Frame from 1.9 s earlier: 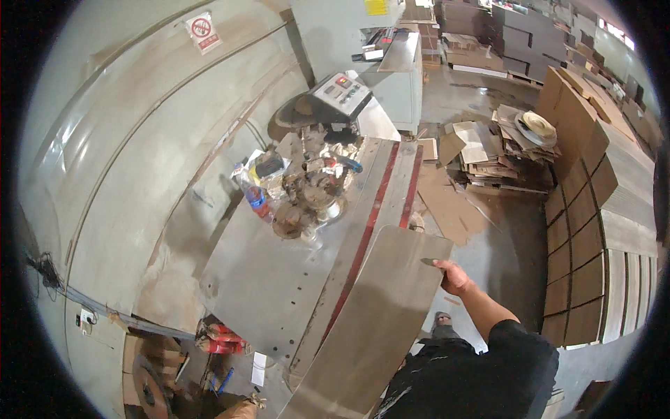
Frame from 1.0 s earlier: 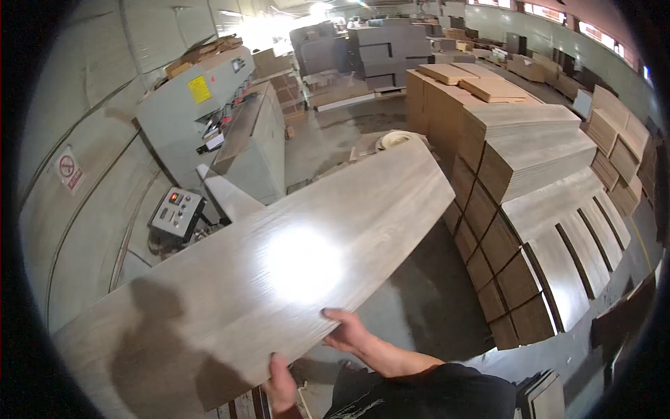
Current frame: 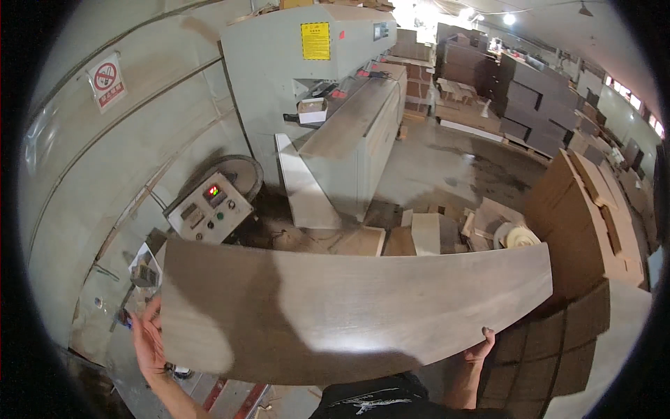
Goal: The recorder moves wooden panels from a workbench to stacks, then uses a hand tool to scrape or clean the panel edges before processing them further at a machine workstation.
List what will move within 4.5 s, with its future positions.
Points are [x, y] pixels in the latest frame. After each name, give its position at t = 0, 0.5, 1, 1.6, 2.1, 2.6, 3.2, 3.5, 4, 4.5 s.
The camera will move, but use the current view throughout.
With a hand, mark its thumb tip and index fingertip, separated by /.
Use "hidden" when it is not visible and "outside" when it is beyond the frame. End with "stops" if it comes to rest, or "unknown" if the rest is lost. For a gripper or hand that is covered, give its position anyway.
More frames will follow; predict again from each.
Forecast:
long grey wood-grain panel: [351, 312] [376, 195] [343, 156] [354, 128] [359, 124] stops
left hand: [128, 315]/[150, 298] [252, 321]/[241, 324] [289, 251]/[283, 264] [327, 175]/[334, 180] [341, 296]/[348, 299] [381, 363]/[382, 363] outside outside [530, 418]/[520, 416] [533, 414]/[521, 408]
right hand: [484, 330]/[482, 311] [419, 186]/[409, 187] [366, 153]/[372, 155] [361, 159]/[373, 151] [384, 254]/[385, 256] [383, 304]/[387, 302] [352, 397]/[352, 396] outside outside outside

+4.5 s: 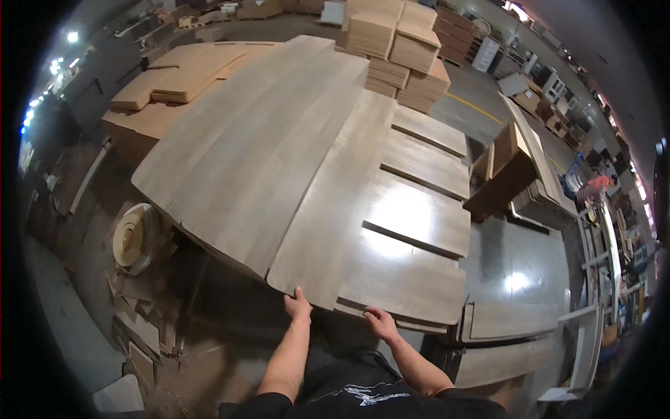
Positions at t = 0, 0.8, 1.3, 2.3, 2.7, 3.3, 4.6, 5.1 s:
long grey wood-grain panel: [333, 194] [339, 369] hidden hidden hidden hidden hidden hidden
left hand: [297, 285]/[286, 294] outside outside unknown
right hand: [366, 313]/[365, 309] [383, 257]/[374, 248] [351, 378]/[327, 360] unknown

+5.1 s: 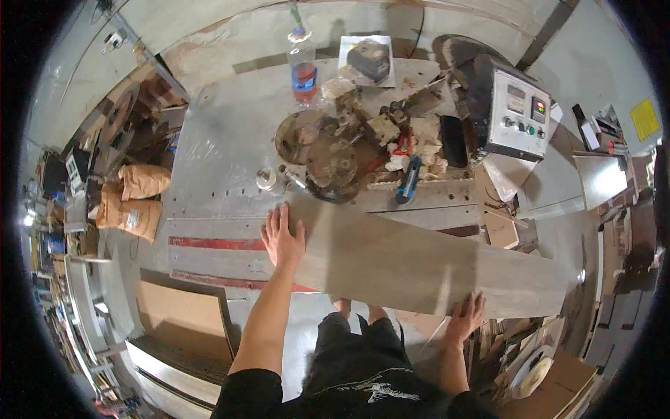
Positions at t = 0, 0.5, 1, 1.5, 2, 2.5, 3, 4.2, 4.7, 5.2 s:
long grey wood-grain panel: [419, 269] [404, 264] [410, 266] [405, 260] [407, 258] [406, 257] [401, 258] [360, 258] [340, 262] [313, 255]
left hand: [300, 223]/[284, 203] [295, 225]/[279, 206] [310, 228]/[294, 208] [306, 223]/[288, 204] [307, 221]/[289, 201] [314, 218]/[295, 199] [304, 225]/[284, 207] [258, 213]/[242, 193] [243, 206]/[230, 186] [225, 194]/[215, 176]
right hand: [459, 303]/[473, 293] [514, 299]/[516, 303] [526, 300]/[529, 310] [521, 295]/[526, 312] [522, 292]/[525, 302] [532, 294]/[531, 299] [526, 284]/[530, 295] [494, 297]/[495, 299] [484, 313]/[479, 309] [463, 322]/[461, 318]

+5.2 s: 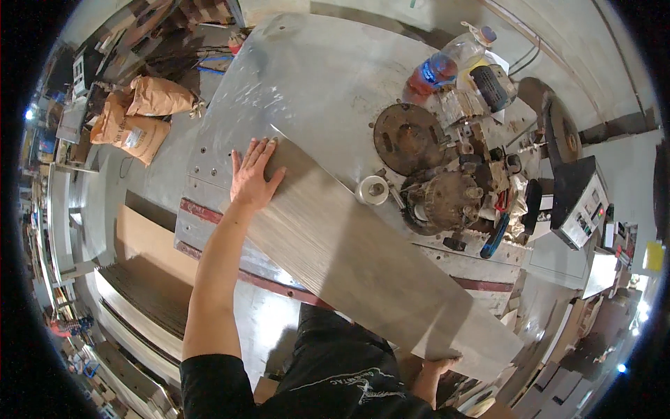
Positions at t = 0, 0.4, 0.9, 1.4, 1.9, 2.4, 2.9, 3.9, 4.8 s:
long grey wood-grain panel: [361, 264] [336, 257] [365, 270] [366, 272] [338, 256] [324, 248] [322, 242] [313, 237] [314, 229]
left hand: [281, 168]/[273, 140] [267, 155]/[262, 128] [333, 317]/[357, 296] [327, 308]/[350, 291] [300, 270]/[326, 259] [284, 257]/[310, 248] [272, 262]/[297, 247] [239, 228]/[262, 209] [298, 287]/[322, 258]
right hand: [459, 352]/[455, 345] [442, 355]/[440, 347] [433, 349]/[415, 346] [419, 372]/[446, 369] [427, 380]/[464, 371] [418, 377]/[456, 371] [410, 375]/[451, 367] [389, 368]/[434, 359] [381, 357]/[423, 346]

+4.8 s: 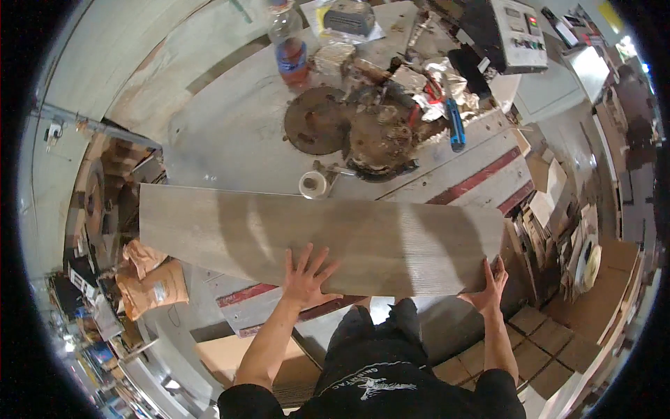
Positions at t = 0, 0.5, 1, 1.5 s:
long grey wood-grain panel: [316, 243] [306, 241] [294, 237] [282, 237]
left hand: [341, 295]/[337, 260] [321, 292]/[318, 258] [300, 288]/[296, 257] [276, 285]/[275, 252]
right hand: [458, 296]/[485, 260] [441, 299]/[469, 263] [425, 301]/[451, 266] [405, 302]/[433, 269]

